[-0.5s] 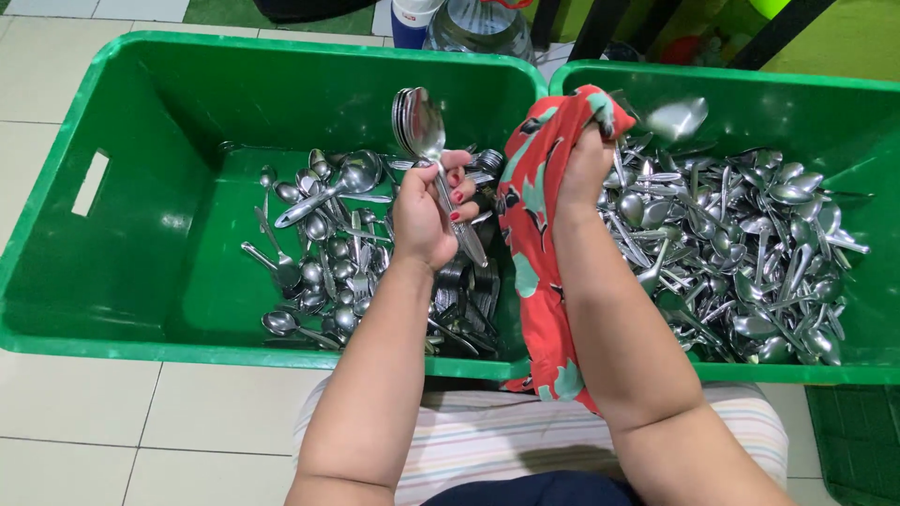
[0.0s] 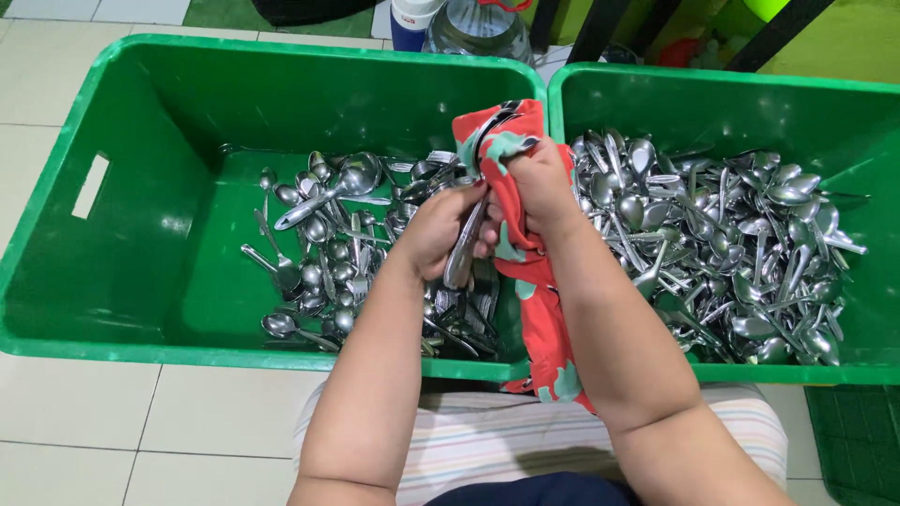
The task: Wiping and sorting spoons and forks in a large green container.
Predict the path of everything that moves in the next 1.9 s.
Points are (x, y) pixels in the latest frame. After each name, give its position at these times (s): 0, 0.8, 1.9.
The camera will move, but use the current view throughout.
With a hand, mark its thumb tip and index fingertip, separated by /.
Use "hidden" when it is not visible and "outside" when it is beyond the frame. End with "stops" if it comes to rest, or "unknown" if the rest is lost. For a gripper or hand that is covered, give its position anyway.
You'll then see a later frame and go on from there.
bunch of metal spoons: (471, 225) (494, 132) (462, 112)
left hand: (487, 185)/(501, 199) (494, 181)/(496, 197) (470, 171)/(464, 177)
right hand: (499, 155)/(499, 153) (523, 128)/(525, 127) (571, 110)/(565, 130)

